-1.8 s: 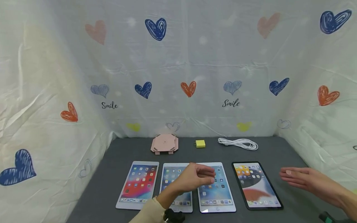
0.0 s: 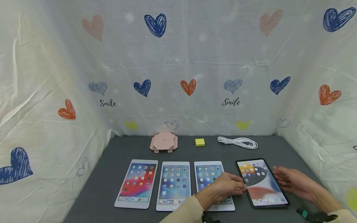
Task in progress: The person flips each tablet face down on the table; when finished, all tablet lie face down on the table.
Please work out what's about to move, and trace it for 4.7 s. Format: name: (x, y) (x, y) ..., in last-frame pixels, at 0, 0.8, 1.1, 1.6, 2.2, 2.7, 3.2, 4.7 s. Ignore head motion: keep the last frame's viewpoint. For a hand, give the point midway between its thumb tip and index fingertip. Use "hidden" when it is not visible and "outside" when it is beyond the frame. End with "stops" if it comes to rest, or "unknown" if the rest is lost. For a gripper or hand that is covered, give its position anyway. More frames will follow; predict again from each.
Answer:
gray tablet with black bezel: (262, 182) (267, 178) (265, 177) (254, 177) (245, 180) (244, 181) (249, 182) (256, 181)
left hand: (245, 184) (251, 172) (251, 165) (246, 161) (236, 161) (229, 163) (230, 168) (198, 171)
right hand: (273, 172) (277, 160) (269, 157) (254, 158) (253, 161) (254, 168) (260, 168) (255, 168)

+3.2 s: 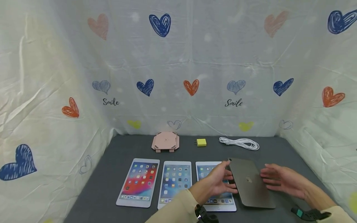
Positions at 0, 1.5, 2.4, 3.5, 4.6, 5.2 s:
gold tablet with blue wallpaper: (215, 185) (215, 185) (215, 185) (233, 185) (237, 183) (227, 182)
left hand: (232, 169) (199, 171) (195, 178) (209, 179) (229, 165) (215, 162)
right hand: (262, 169) (258, 169) (233, 176) (246, 173) (240, 163) (228, 168)

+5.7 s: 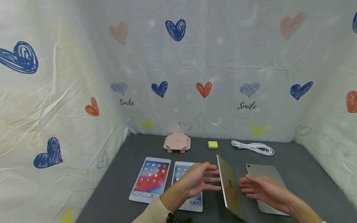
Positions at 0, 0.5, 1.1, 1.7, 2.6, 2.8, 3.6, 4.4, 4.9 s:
gold tablet with blue wallpaper: (187, 186) (187, 186) (187, 186) (187, 186) (187, 186) (187, 186) (187, 186) (188, 184) (202, 182)
left hand: (215, 168) (209, 173) (211, 173) (213, 173) (168, 174) (165, 173) (168, 173) (169, 172) (182, 172)
right hand: (243, 180) (241, 181) (244, 178) (249, 177) (221, 177) (213, 177) (205, 177) (207, 175) (215, 171)

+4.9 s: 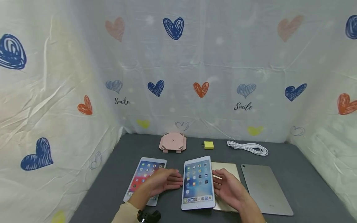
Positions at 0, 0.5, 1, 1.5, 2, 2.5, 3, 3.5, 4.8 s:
gold tablet with blue wallpaper: (198, 183) (213, 180) (209, 178) (195, 176) (189, 178) (186, 181) stops
left hand: (178, 173) (192, 167) (199, 159) (192, 160) (180, 164) (172, 173) (173, 175) (175, 176) (126, 168)
right hand: (211, 171) (224, 165) (217, 160) (199, 160) (202, 168) (203, 173) (201, 173) (203, 174) (177, 169)

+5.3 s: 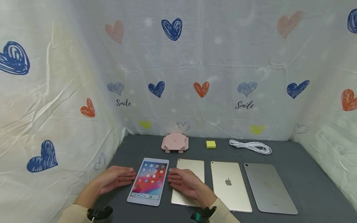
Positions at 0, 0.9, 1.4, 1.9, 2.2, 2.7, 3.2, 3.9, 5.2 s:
gold tablet with red wallpaper: (150, 181) (149, 179) (154, 179) (169, 176) (172, 174) (167, 173) (161, 170) (156, 171) (153, 178)
left hand: (131, 171) (132, 172) (140, 173) (153, 171) (158, 165) (162, 153) (160, 153) (149, 153) (141, 169)
right hand: (170, 171) (165, 171) (166, 167) (180, 162) (180, 159) (170, 156) (164, 157) (165, 162) (169, 169)

